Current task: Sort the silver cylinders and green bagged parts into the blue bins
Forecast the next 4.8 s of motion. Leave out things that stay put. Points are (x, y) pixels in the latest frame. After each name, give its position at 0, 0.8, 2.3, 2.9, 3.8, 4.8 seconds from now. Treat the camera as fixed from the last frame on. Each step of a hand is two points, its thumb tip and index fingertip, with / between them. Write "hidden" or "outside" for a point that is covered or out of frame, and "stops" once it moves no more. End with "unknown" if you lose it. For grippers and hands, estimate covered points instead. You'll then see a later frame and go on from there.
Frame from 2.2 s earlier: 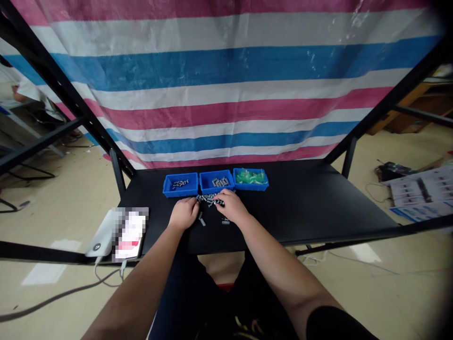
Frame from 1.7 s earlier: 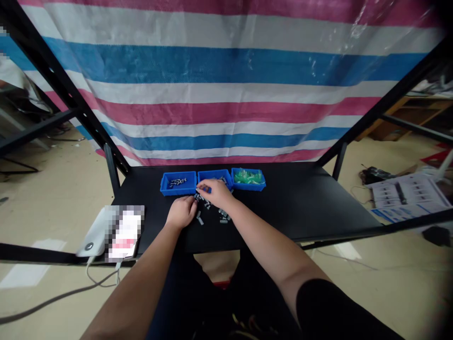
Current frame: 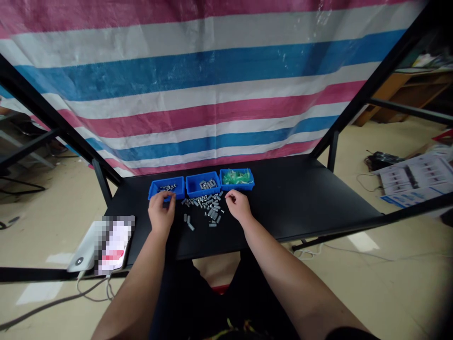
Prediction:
small dark metal part: hidden hidden (212, 209) (194, 189) hidden hidden
left hand: (174, 197)/(174, 196) (185, 208)/(189, 205) (210, 210)/(214, 208) (196, 192)/(195, 189) (185, 206)/(187, 202) (168, 196)/(168, 196)

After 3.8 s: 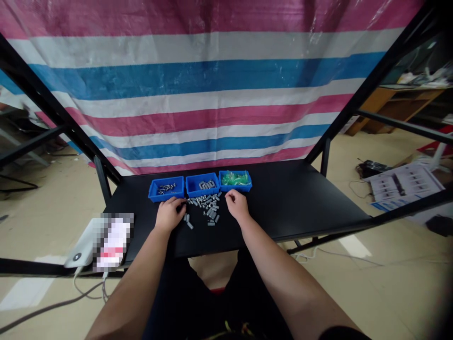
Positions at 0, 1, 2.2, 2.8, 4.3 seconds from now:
left hand: (185, 205)/(187, 201) (169, 195)/(169, 194) (173, 196)/(174, 193) (187, 207)/(191, 205) (186, 205)/(188, 204)

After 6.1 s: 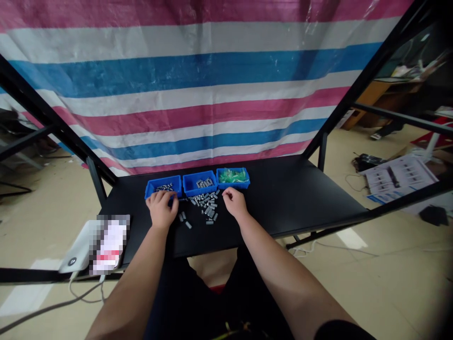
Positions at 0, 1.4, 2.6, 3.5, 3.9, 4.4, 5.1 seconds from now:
left hand: (175, 197)/(176, 193) (164, 191)/(163, 191) (189, 205)/(191, 201) (169, 196)/(170, 193) (184, 210)/(185, 206) (183, 208)/(185, 204) (194, 212)/(198, 208)

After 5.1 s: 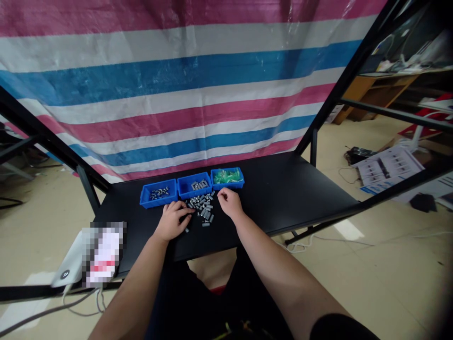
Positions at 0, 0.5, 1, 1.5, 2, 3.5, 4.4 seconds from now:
small bunch of silver cylinders: (175, 220) (175, 220) (175, 220) (175, 220) (175, 220) (176, 215) (181, 201)
left hand: (190, 215)/(194, 211) (183, 214)/(185, 208) (175, 223)/(180, 212) (182, 222)/(183, 218) (163, 199)/(161, 197) (178, 212)/(174, 204) (180, 204)/(181, 199)

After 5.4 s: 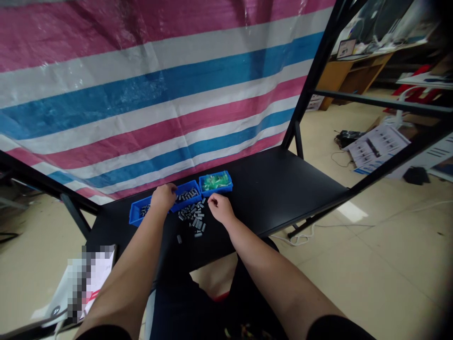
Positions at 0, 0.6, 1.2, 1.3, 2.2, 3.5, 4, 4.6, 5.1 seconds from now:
small dark metal part: hidden hidden (182, 219) (164, 209) hidden hidden hidden hidden hidden
left hand: (173, 193)/(177, 189) (183, 222)/(187, 216) (178, 220)/(181, 218) (165, 211)/(167, 209) (177, 220)/(178, 214) (181, 219)/(185, 213) (179, 219)/(180, 218) (156, 216)/(157, 210) (177, 221)/(186, 210)

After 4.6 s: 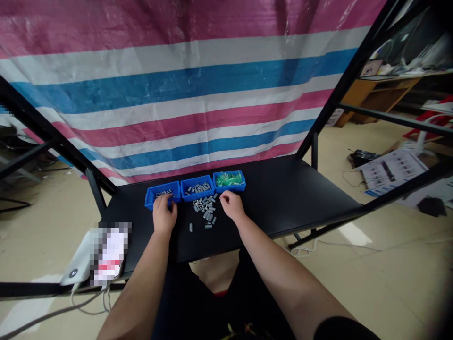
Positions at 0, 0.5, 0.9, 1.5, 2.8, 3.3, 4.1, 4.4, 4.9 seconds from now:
left hand: (172, 202)/(174, 196) (190, 210)/(199, 201) (190, 210)/(195, 206) (191, 210)/(195, 208) (172, 201)/(175, 199) (186, 211)/(193, 204) (190, 211)/(194, 205) (191, 211)/(197, 205) (190, 211)/(193, 210)

